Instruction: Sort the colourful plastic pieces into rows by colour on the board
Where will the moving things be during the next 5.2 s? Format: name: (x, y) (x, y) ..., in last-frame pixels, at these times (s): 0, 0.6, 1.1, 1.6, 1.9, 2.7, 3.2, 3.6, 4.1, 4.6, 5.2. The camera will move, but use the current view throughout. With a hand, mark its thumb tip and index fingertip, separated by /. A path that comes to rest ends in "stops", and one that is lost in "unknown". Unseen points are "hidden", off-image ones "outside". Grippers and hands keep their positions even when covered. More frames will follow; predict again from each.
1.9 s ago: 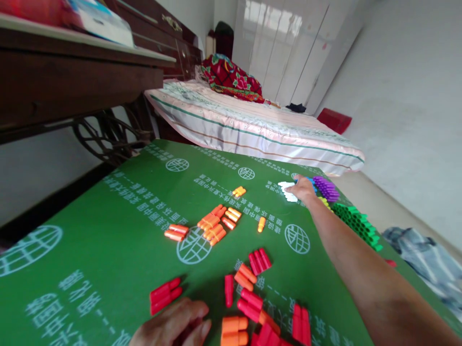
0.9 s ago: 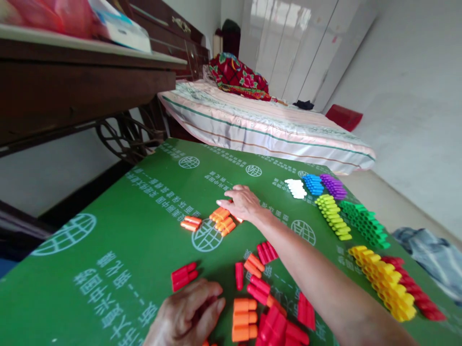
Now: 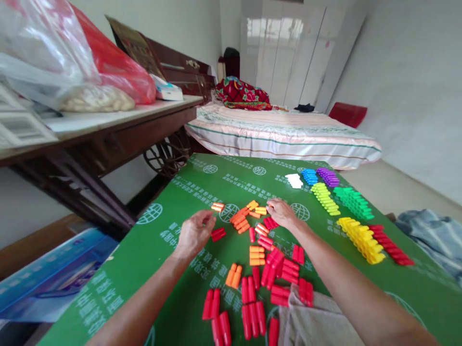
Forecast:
orange two-tube plastic piece: (238, 218) (236, 219) (271, 223) (289, 236) (298, 222) (300, 201) (299, 193) stops
orange single-tube plastic piece: (269, 211) (269, 211) (269, 211) (269, 211) (269, 211) (269, 211) (269, 211) (269, 211) (269, 211) (270, 212) (301, 201)
orange three-tube plastic piece: (243, 226) (251, 227) (264, 228) (279, 226) (278, 231) stops
left hand: (214, 218)/(214, 216) (209, 210)/(201, 207) (210, 209)/(202, 207) stops
right hand: (268, 207)/(265, 207) (235, 230)/(234, 223) (268, 227)/(266, 220) (286, 234)/(281, 224) (295, 223)/(295, 211) (300, 203)/(300, 200) (299, 194)/(300, 191) (299, 196)/(301, 193) (286, 212)/(283, 206) (270, 214)/(269, 209) (299, 203)/(305, 196)

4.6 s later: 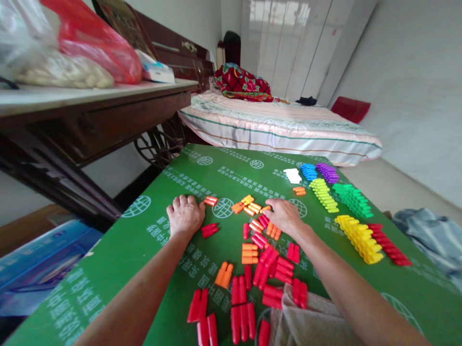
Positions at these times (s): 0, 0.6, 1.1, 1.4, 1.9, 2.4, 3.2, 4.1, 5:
orange single-tube plastic piece: (266, 209) (298, 197) (301, 194) stops
orange single-tube plastic piece: (249, 211) (249, 211) (249, 211) (249, 211) (249, 211) (249, 211) (255, 207) (303, 203) (303, 197)
right hand: (266, 211)/(265, 206) (296, 200)/(302, 193) (299, 194)/(309, 186) (288, 195)/(292, 192) (247, 202)/(249, 201) (247, 204)/(250, 200) (252, 201)/(257, 195) (306, 205)/(306, 207) (294, 198)/(304, 202)

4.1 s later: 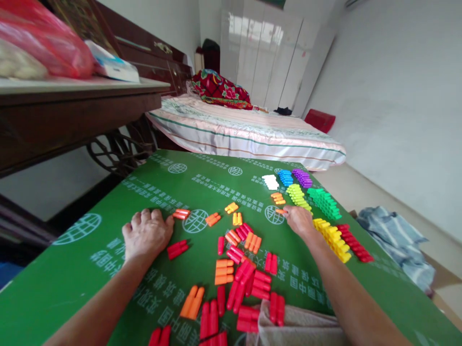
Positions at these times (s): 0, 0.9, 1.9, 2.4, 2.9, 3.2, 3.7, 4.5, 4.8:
orange two-tube plastic piece: (232, 208) (232, 208) (232, 208) (229, 209) (285, 212) stops
right hand: (285, 213)/(285, 216) (274, 206)/(283, 210) (268, 209)/(274, 207) (230, 212)/(236, 212) (282, 214)/(289, 216) (280, 212)/(287, 214) (280, 212)/(288, 213) (239, 224)/(240, 219) (240, 219)/(241, 220)

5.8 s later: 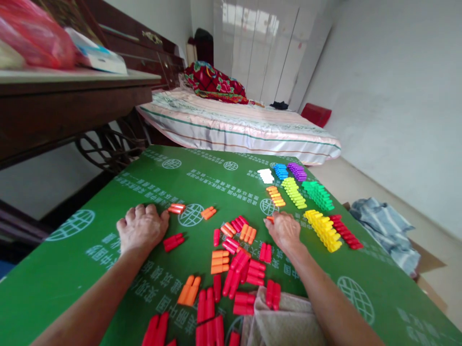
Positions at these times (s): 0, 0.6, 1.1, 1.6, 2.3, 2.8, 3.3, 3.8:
orange two-tube plastic piece: (270, 219) (282, 208) stops
orange three-tube plastic piece: (248, 234) (248, 234) (248, 234) (250, 235) (263, 234) stops
right hand: (268, 219)/(273, 221) (279, 208)/(289, 198) (268, 222)/(271, 218) (251, 244)/(248, 233) unknown

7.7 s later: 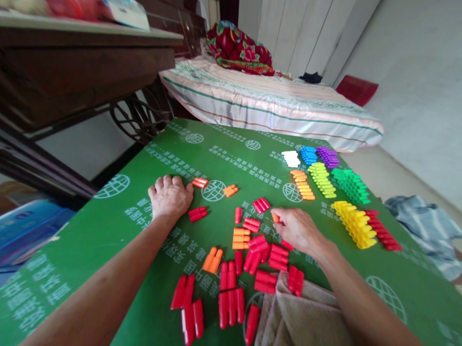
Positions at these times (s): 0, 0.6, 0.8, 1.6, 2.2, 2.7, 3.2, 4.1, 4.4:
right hand: (277, 224)/(273, 224) (274, 230)/(274, 227) (297, 195)/(303, 190) (298, 182)/(307, 181) (300, 182)/(310, 182) (244, 249)/(246, 247) (213, 270)/(214, 269) (216, 268)/(211, 257) (218, 268)/(216, 266)

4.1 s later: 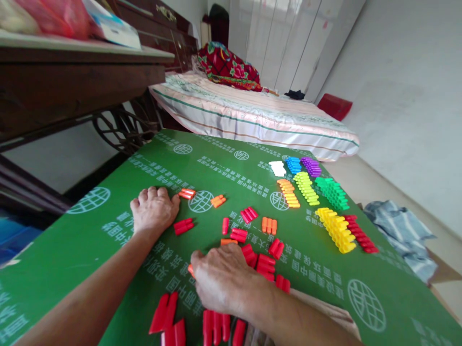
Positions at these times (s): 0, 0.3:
right hand: (201, 285)/(197, 272) (204, 284)/(202, 283)

